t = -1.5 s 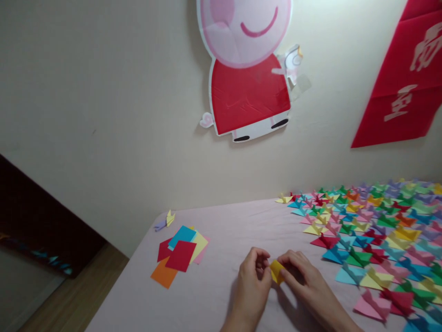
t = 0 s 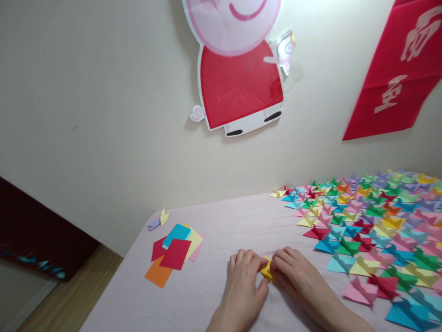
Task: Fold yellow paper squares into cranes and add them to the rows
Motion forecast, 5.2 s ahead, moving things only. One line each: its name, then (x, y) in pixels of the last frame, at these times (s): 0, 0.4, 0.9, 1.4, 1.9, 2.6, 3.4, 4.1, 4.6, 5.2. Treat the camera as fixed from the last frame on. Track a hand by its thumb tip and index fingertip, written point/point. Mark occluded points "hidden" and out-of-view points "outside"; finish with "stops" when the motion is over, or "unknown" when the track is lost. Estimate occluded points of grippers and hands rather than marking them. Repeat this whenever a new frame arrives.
yellow folded paper: (267, 269) (272, 271) (274, 269) (274, 269) (272, 268) (270, 269) (268, 258) (267, 260) (271, 262) (275, 262)
left hand: (260, 279)/(270, 269) (259, 266)/(268, 270) (264, 263)/(268, 266) (267, 261)/(268, 263) (266, 262)/(268, 264) (268, 255)/(267, 260) (263, 258)/(265, 253) (263, 264)/(264, 257) (264, 265)/(267, 259) (269, 280)/(277, 265)
right hand: (273, 268)/(271, 276) (283, 268)/(275, 271) (279, 260)/(277, 267) (278, 258)/(275, 264) (274, 257)/(273, 265) (272, 258)/(273, 263) (276, 256)/(278, 262) (274, 260)/(264, 259) (271, 254)/(272, 259) (277, 252)/(272, 255)

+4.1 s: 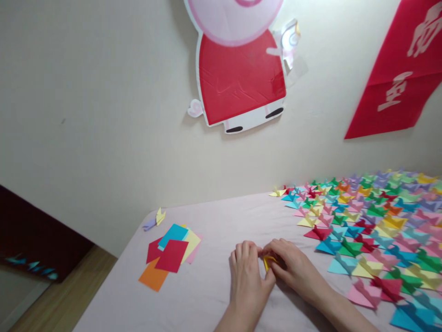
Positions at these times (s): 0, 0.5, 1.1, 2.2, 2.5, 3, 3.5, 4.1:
yellow folded paper: (268, 262) (272, 265) stops
left hand: (263, 266)/(265, 259) (264, 268)/(267, 261) (270, 284)/(277, 268) (288, 289)/(280, 264) (290, 290)/(280, 262) (290, 290)/(280, 261) (289, 289)/(281, 263) (276, 312)/(269, 278)
right hand: (274, 262)/(264, 261) (272, 256)/(273, 262) (278, 254)/(273, 257) (279, 246)/(282, 254) (280, 246)/(283, 253) (280, 250)/(282, 252) (284, 244)/(280, 246) (283, 247)/(277, 244)

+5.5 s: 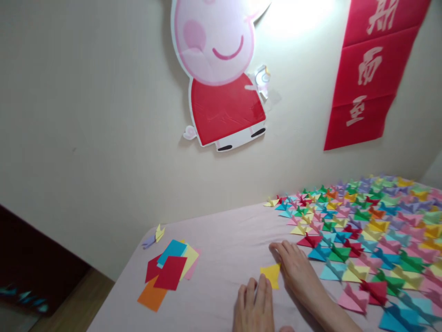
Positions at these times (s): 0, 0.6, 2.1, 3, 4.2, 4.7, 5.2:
yellow folded paper: (271, 276) (273, 275) (259, 277) (263, 278) (269, 276) (267, 275) (265, 276)
left hand: (285, 321)/(267, 282) (264, 270)/(268, 265) (254, 282)/(261, 286) (257, 273)/(260, 276) (263, 271)/(265, 272) (260, 269)/(264, 270) (261, 261)/(263, 268)
right hand: (285, 260)/(270, 252) (274, 260)/(271, 254) (271, 281)/(268, 288) (268, 269)/(268, 276) (270, 263)/(269, 272) stops

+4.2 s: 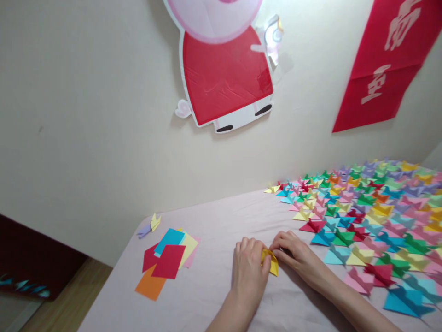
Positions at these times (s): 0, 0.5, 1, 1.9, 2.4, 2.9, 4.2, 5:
left hand: (265, 257)/(267, 258) (262, 254)/(267, 256) (263, 247)/(265, 254) (263, 249)/(265, 254) (264, 249)/(267, 253) (269, 286)/(278, 269) (275, 299)/(279, 283) (278, 300)/(274, 280)
right hand: (272, 249)/(272, 258) (271, 251)/(272, 256) (270, 250)/(272, 255) (270, 251)/(272, 258) (268, 251)/(273, 258) (271, 254)/(274, 259) (279, 266)/(273, 259) (276, 258)/(269, 263)

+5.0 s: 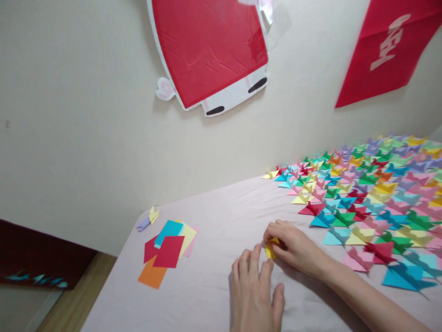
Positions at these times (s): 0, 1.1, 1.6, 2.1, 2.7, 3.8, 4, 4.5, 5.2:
left hand: (276, 282)/(272, 263) (290, 279)/(277, 252) (293, 281)/(276, 249) (293, 280)/(274, 247) (295, 279)/(274, 246) (291, 296)/(270, 261) (293, 291)/(270, 258) (277, 276)/(268, 254) (270, 280)/(262, 259)
right hand: (274, 243)/(267, 248) (273, 235)/(277, 245) (274, 236)/(276, 244) (273, 236)/(273, 239) (272, 229)/(276, 238) (274, 231)/(274, 234) (274, 231)/(274, 234) (277, 239)/(268, 244) (272, 243)/(262, 253)

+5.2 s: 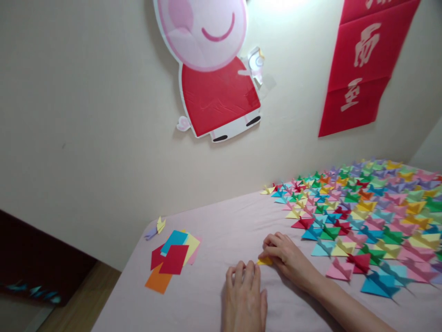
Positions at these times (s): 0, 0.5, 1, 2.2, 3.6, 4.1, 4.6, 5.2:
left hand: (266, 287)/(260, 267) (277, 286)/(260, 259) (279, 287)/(260, 260) (289, 292)/(269, 258) (272, 263)/(270, 253) (270, 263)/(267, 252) (266, 259)/(267, 254) (259, 256)/(263, 259)
right hand: (268, 252)/(259, 261) (269, 249)/(262, 254) (267, 245)/(262, 248) (273, 245)/(266, 246) (282, 254)/(273, 255) (279, 258)/(271, 257) (277, 255)/(269, 252) (269, 251)/(270, 257)

